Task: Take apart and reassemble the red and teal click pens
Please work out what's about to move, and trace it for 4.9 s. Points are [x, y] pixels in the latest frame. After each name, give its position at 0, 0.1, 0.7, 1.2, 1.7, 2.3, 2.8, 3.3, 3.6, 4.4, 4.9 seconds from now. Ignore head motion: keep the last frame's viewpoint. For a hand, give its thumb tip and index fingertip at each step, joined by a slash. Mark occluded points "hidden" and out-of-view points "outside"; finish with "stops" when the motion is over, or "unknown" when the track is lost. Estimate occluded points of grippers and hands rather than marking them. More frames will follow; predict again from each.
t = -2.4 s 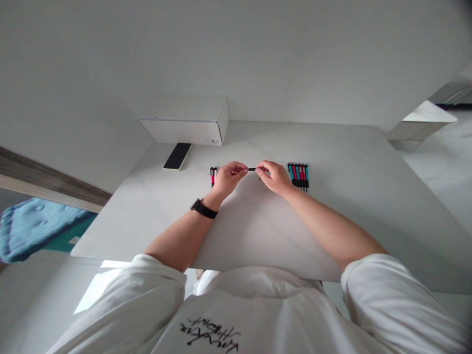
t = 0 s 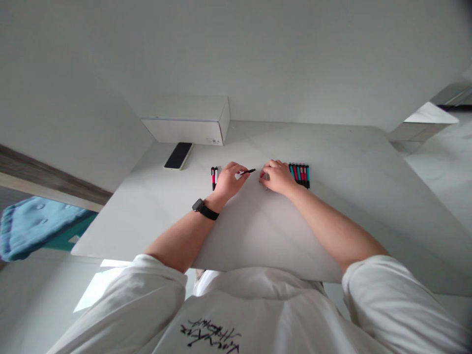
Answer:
teal click pen barrel: hidden hidden [278, 184] [278, 184] [278, 184] [278, 184] [278, 184] [278, 184] [278, 184] [273, 168] [260, 174]
black pen grip section: [249, 172] [249, 172] [251, 172] [250, 167] [250, 169] [248, 169] [250, 172] [252, 173] [255, 178] [256, 190] [256, 190]
thin white ink refill: hidden hidden [266, 180] [266, 180] [259, 176] [264, 165] [262, 169] [262, 171] [268, 179] [269, 190] [269, 190]
left hand: [248, 174]/[249, 172] [248, 174]/[249, 173] [250, 175]/[251, 174] [249, 169]/[251, 171] [248, 171]/[248, 171] [246, 173]/[246, 170] [247, 174]/[249, 171] [250, 175]/[251, 173] [253, 181]/[256, 179] [251, 177]/[254, 171] [254, 180]/[255, 177]
right hand: [261, 180]/[262, 178] [260, 177]/[261, 176] [260, 166]/[261, 167] [268, 166]/[266, 167] [268, 170]/[266, 172] [276, 161]/[273, 163] [269, 165]/[266, 167] [267, 166]/[262, 163] [277, 167]/[275, 164] [276, 171]/[272, 168] [258, 176]/[255, 174]

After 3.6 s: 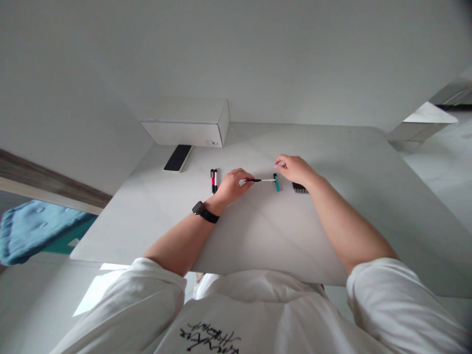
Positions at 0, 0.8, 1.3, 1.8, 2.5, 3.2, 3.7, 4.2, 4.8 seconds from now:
teal click pen barrel: [277, 183] [272, 169] [259, 176] [250, 164] [254, 168] [257, 170] [257, 169] [276, 154] [275, 162]
black pen grip section: [254, 180] [256, 191] [256, 191] [256, 191] [256, 191] [256, 191] [256, 191] [257, 191] [246, 168]
thin white ink refill: [268, 181] [269, 191] [269, 191] [269, 191] [269, 191] [269, 191] [269, 191] [269, 191] [259, 163]
left hand: [252, 183]/[255, 181] [251, 179]/[254, 173] [254, 181]/[254, 179] [249, 173]/[251, 172] [250, 176]/[252, 176] [253, 179]/[253, 179] [254, 178]/[253, 178] [253, 193]/[254, 190] [242, 171]/[243, 169]
right hand: [276, 169]/[275, 166] [276, 173]/[272, 170] [257, 177]/[254, 175] [275, 178]/[272, 174] [267, 166]/[269, 164] [264, 164]/[263, 163] [261, 170]/[258, 164] [280, 147]/[280, 148] [269, 166]/[268, 163]

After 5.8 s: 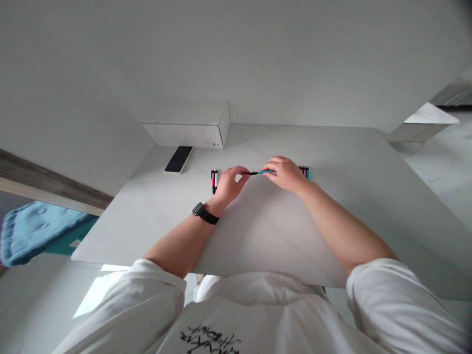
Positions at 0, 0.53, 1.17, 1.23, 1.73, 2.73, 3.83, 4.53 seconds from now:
teal click pen barrel: [266, 172] [265, 173] [265, 175] [265, 175] [265, 175] [264, 175] [264, 175] [268, 163]
left hand: [248, 176]/[249, 174] [249, 176]/[250, 175] [248, 174]/[248, 181] [248, 175]/[249, 179] [248, 174]/[248, 178] [249, 176]/[250, 177] [250, 178]/[251, 180] [256, 182]/[255, 178]
right hand: [263, 174]/[260, 173] [263, 175]/[260, 174] [262, 176]/[260, 175] [262, 177]/[260, 175] [261, 177]/[260, 176] [261, 176]/[260, 176] [261, 178]/[259, 177] [274, 153]/[271, 154]

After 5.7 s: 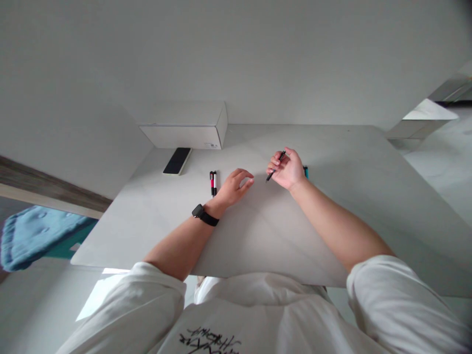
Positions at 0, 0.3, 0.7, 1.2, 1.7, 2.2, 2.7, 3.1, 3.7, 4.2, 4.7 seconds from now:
teal click pen barrel: [277, 164] [277, 165] [293, 153] [345, 138] [332, 174] [322, 175] [309, 176] stops
black pen grip section: [270, 176] [268, 178] [279, 168] [336, 159] [324, 186] [313, 187] [312, 187] [312, 187] [312, 187] [312, 187] hidden
white click pen barrel: [215, 181] [215, 181] [215, 181] [215, 181] [215, 181] [215, 181] [216, 179] [216, 177] [240, 184] [259, 184] [263, 174]
black pen grip section: [215, 192] [215, 192] [215, 192] [215, 192] [215, 192] [215, 192] [216, 193] [216, 193] [230, 190] [243, 187] [245, 174]
left hand: [253, 182]/[255, 178] [252, 180]/[255, 179] [252, 181]/[256, 179] [252, 181]/[256, 179] [254, 184]/[257, 182] [254, 185]/[257, 183] [223, 169]/[219, 160] [215, 174]/[213, 168] [234, 186]/[233, 185] [251, 186]/[252, 182] [248, 177]/[247, 175]
right hand: [284, 147]/[283, 158] [282, 148]/[281, 158] [296, 136]/[290, 149] [319, 135]/[323, 137] [309, 171]/[313, 170] [304, 171]/[308, 169] [308, 165]/[310, 168] [297, 163]/[300, 166] [284, 164]/[285, 165] [261, 186]/[260, 187] [263, 180]/[263, 180]

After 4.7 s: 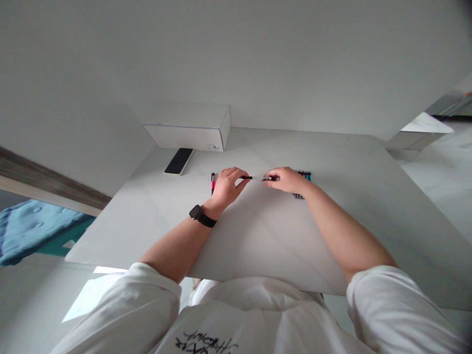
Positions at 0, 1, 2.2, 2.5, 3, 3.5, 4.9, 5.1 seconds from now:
white click pen barrel: [265, 178] [260, 181] [260, 183] [259, 182] [258, 182] [262, 185] [270, 174] [274, 173]
left hand: [250, 180]/[249, 178] [251, 181]/[251, 180] [250, 183]/[250, 183] [249, 183]/[251, 182] [251, 184]/[251, 183] [253, 185]/[253, 185] [251, 183]/[254, 180] [252, 186]/[255, 185]
right hand: [265, 184]/[264, 183] [262, 180]/[263, 185] [262, 184]/[262, 183] [262, 181]/[262, 185] [261, 181]/[262, 185] [266, 182]/[265, 185] [274, 174]/[275, 171] [282, 167]/[283, 166]

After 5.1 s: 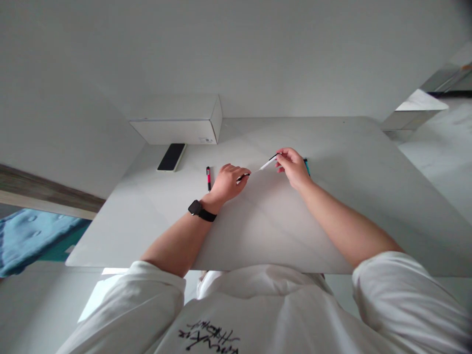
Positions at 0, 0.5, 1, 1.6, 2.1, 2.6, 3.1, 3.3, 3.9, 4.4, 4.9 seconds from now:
white click pen barrel: [269, 161] [272, 168] [268, 171] [275, 177] [270, 180] stops
black pen grip section: [243, 177] [241, 173] [242, 174] [242, 174] [241, 174] [242, 175] [241, 174] [240, 172] [236, 172] stops
thin white ink refill: [254, 172] [251, 163] [252, 165] [252, 165] [253, 165] [256, 169] [256, 170] [259, 165] [262, 160] [266, 172] [260, 179]
left hand: [247, 176]/[251, 175] [243, 174]/[247, 171] [245, 175]/[248, 172] [245, 175]/[248, 172] [245, 175]/[248, 172] [246, 175]/[249, 173] [249, 175]/[249, 171] [247, 172]/[246, 170] [241, 170]/[242, 171] stops
right hand: [276, 155]/[278, 154] [276, 162]/[276, 160] [270, 165]/[269, 163] [274, 169]/[273, 168] [267, 172]/[266, 171] [266, 170]/[264, 169] [264, 168]/[265, 170] [269, 163]/[270, 165] [275, 155]/[276, 157] [264, 157]/[266, 161] [261, 164]/[264, 167]

